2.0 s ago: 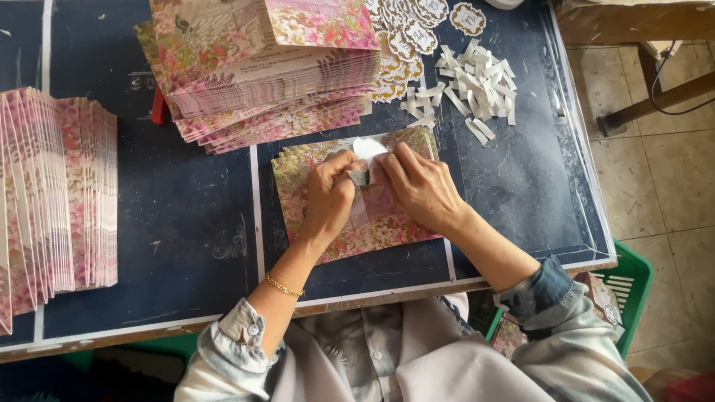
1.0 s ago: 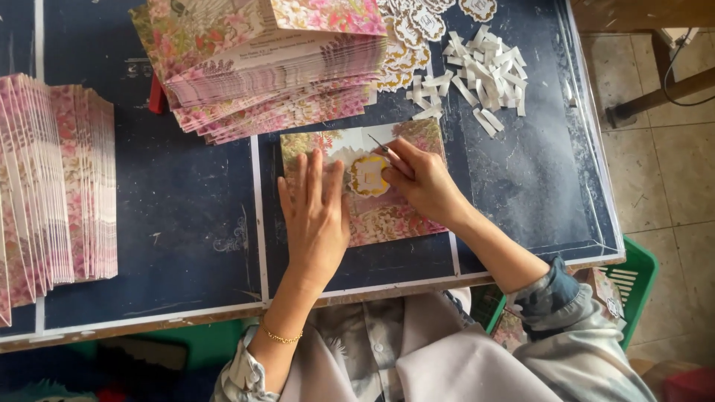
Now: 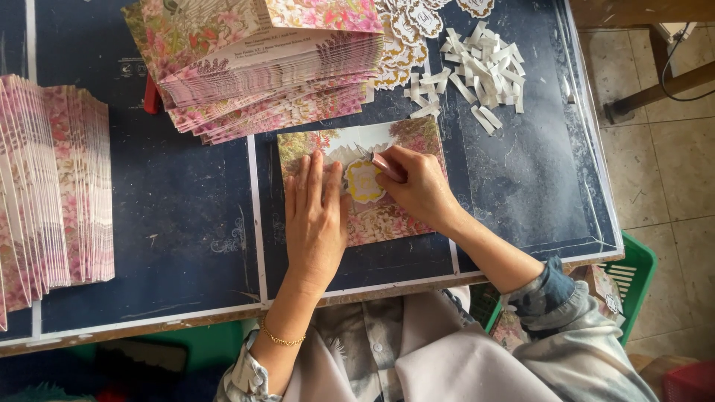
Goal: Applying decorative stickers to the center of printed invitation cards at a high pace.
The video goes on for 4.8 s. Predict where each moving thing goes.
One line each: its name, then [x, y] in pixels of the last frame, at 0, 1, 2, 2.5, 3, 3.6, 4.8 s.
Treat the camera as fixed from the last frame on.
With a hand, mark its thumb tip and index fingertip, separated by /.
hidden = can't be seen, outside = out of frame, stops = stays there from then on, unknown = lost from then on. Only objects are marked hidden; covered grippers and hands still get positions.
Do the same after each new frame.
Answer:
small craft knife: [387, 166] hidden [435, 184] [448, 176] [431, 180] [410, 185] [439, 0]
floral invitation card: [260, 10] [260, 10] [360, 185] [352, 185] [381, 179] [360, 191] [361, 196]
left hand: [348, 195]/[340, 165] [256, 66]/[261, 11] [393, 244]/[385, 198] [306, 196]/[268, 153] [326, 212]/[303, 188] [340, 211]/[353, 178] [378, 153]/[370, 149]
right hand: [383, 178]/[380, 167] [368, 201]/[371, 177] [425, 212]/[439, 163] [418, 199]/[441, 156] [428, 189]/[448, 177] [413, 197]/[412, 172] [421, 26]/[448, 7]

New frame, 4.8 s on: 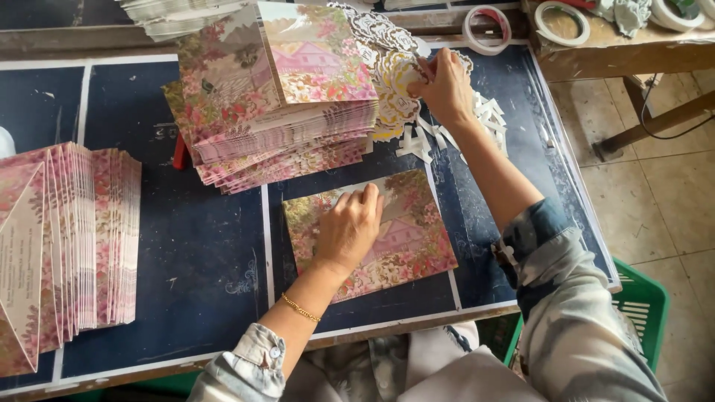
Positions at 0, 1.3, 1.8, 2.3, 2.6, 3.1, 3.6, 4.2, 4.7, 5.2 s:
small craft knife: [426, 68] hidden hidden [401, 187] [393, 212] [397, 216] [394, 217] [390, 217] [381, 221] hidden
gold-edged monogram sticker: [409, 80] [379, 171] [382, 176] [378, 191] [375, 229] [374, 232] [372, 231] stops
left hand: [379, 197]/[372, 194] [373, 189]/[373, 206] [371, 190]/[372, 208] [355, 189]/[368, 194] [338, 198]/[346, 171] [356, 250]/[349, 216] [355, 248]/[348, 215] [362, 249]/[350, 216] [361, 248]/[358, 220] [302, 172]/[310, 152]
right hand: [412, 88]/[434, 73] [398, 191]/[380, 163] [458, 148]/[449, 122] [401, 196]/[406, 198] [381, 235]/[390, 222] [390, 231]/[387, 217] [384, 234]/[379, 217] [384, 234]/[378, 219] [384, 237]/[378, 218] [373, 241]/[369, 226]

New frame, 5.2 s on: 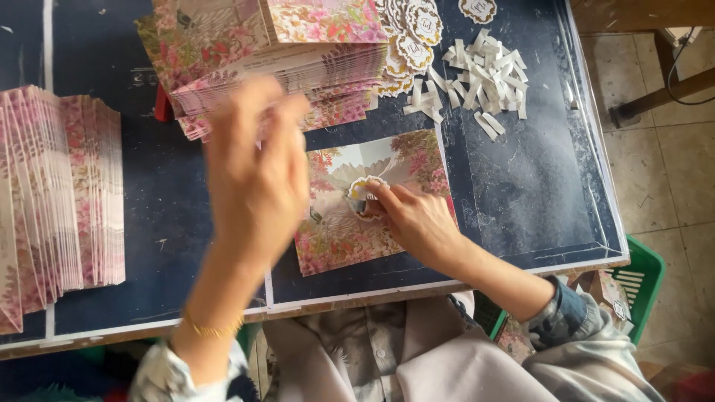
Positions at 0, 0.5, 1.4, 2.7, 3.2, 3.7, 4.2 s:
small craft knife: hidden hidden hidden [395, 166] [375, 185] hidden hidden
floral invitation card: [268, 17] [359, 164] [366, 198] stops
gold-edged monogram sticker: hidden hidden hidden [377, 173] [350, 172] [359, 174] [352, 173]
left hand: [295, 126]/[303, 102] [351, 212]/[344, 177] [380, 196]/[375, 192] [376, 193]/[369, 181] [354, 186]/[342, 193] [364, 191]/[348, 203] [357, 188]/[346, 198]
right hand: [373, 207]/[369, 190] [389, 233]/[386, 233] [446, 36]/[458, 51] [384, 176]/[405, 183] [386, 199]/[368, 163] [398, 190]/[379, 155] [405, 172]/[417, 158]

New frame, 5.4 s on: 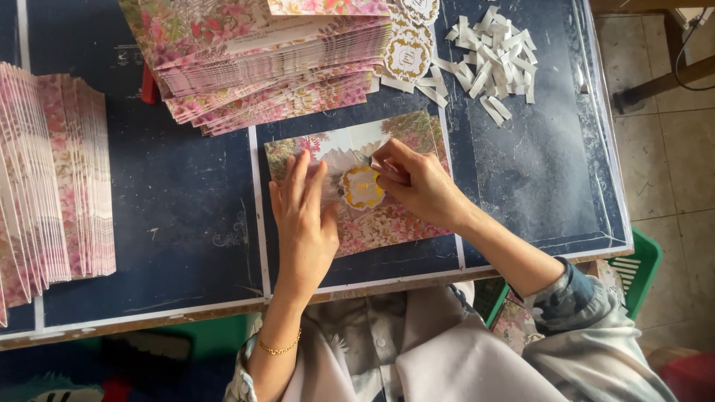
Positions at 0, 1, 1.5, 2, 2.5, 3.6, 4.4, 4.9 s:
small craft knife: [387, 170] hidden hidden [403, 202] [399, 64] hidden hidden hidden
floral invitation card: [264, 6] [264, 6] [333, 114] [360, 188] stops
gold-edged monogram sticker: [407, 57] [407, 57] [407, 57] [407, 57] [403, 65] [396, 141] [355, 166] [359, 168]
left hand: [338, 204]/[326, 167] [286, 115]/[289, 89] [324, 164]/[324, 120] [370, 236]/[364, 196] [379, 189]/[363, 203] [375, 181]/[362, 166] [348, 180]/[357, 199] [344, 181]/[359, 206]
right hand: [378, 184]/[372, 166] [367, 182]/[375, 179] [374, 220]/[374, 197] [412, 202]/[413, 198] [388, 70]/[416, 59] [417, 113]/[420, 123] [380, 203]/[355, 165] [459, 133]/[461, 119]

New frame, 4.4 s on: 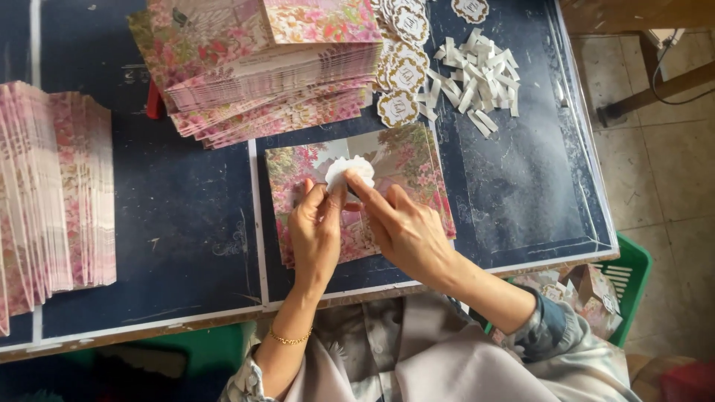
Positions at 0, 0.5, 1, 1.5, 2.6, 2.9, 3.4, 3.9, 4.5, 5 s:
small craft knife: hidden hidden [390, 171] [380, 179] hidden hidden hidden [419, 99] [387, 139] [353, 180]
floral invitation card: [264, 18] [264, 18] [264, 18] [264, 18] [264, 18] [264, 18] [337, 169] [359, 198] [355, 194] [355, 194]
gold-edged monogram sticker: [350, 174] [354, 177] [365, 174] [354, 195] [354, 195] [352, 193] hidden hidden hidden hidden
gold-edged monogram sticker: [398, 108] [398, 108] [398, 108] [398, 108] [398, 108] [398, 108] [398, 108] [396, 111] [412, 111] [328, 166]
left hand: [344, 188]/[353, 207] [340, 190]/[355, 214] [332, 204]/[344, 172] [331, 215]/[323, 161] [325, 206]/[338, 184] [254, 55]/outside [325, 220]/[336, 178] [385, 213]/[364, 207] [363, 188]/[351, 166] [341, 185]/[339, 188]
right hand: [374, 210]/[350, 174] [447, 144]/[449, 131] [386, 179]/[392, 183] [366, 191]/[367, 182] [373, 193]/[359, 185] [353, 213]/[354, 188] [396, 271]/[394, 260] [404, 120]/[429, 116] [439, 103]/[441, 109] [369, 194]/[346, 159]

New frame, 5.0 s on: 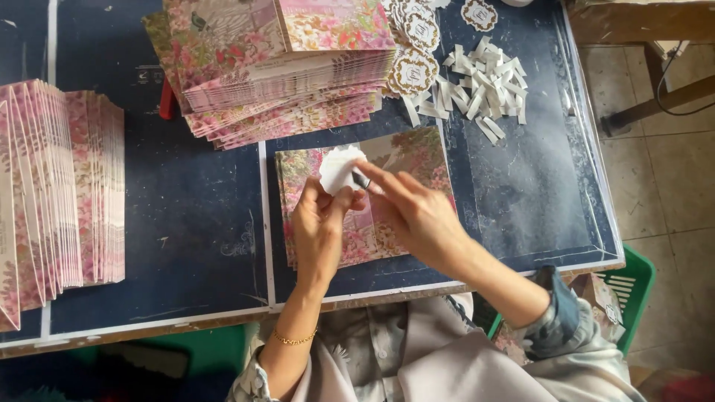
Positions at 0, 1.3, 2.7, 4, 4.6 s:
small craft knife: [364, 183] hidden [386, 184] hidden hidden
floral invitation card: [278, 20] [278, 20] [278, 20] [278, 20] [367, 191]
gold-edged monogram sticker: [342, 169] [344, 182] [366, 198] [365, 192] hidden
left hand: [352, 187]/[350, 190] [351, 205]/[364, 188] [352, 212]/[339, 176] [273, 64]/outside [335, 229]/[345, 195]
right hand: [379, 197]/[359, 162] [354, 213]/[361, 188] [380, 191]/[375, 177] [366, 221]/[372, 196] [422, 245]/[407, 241]

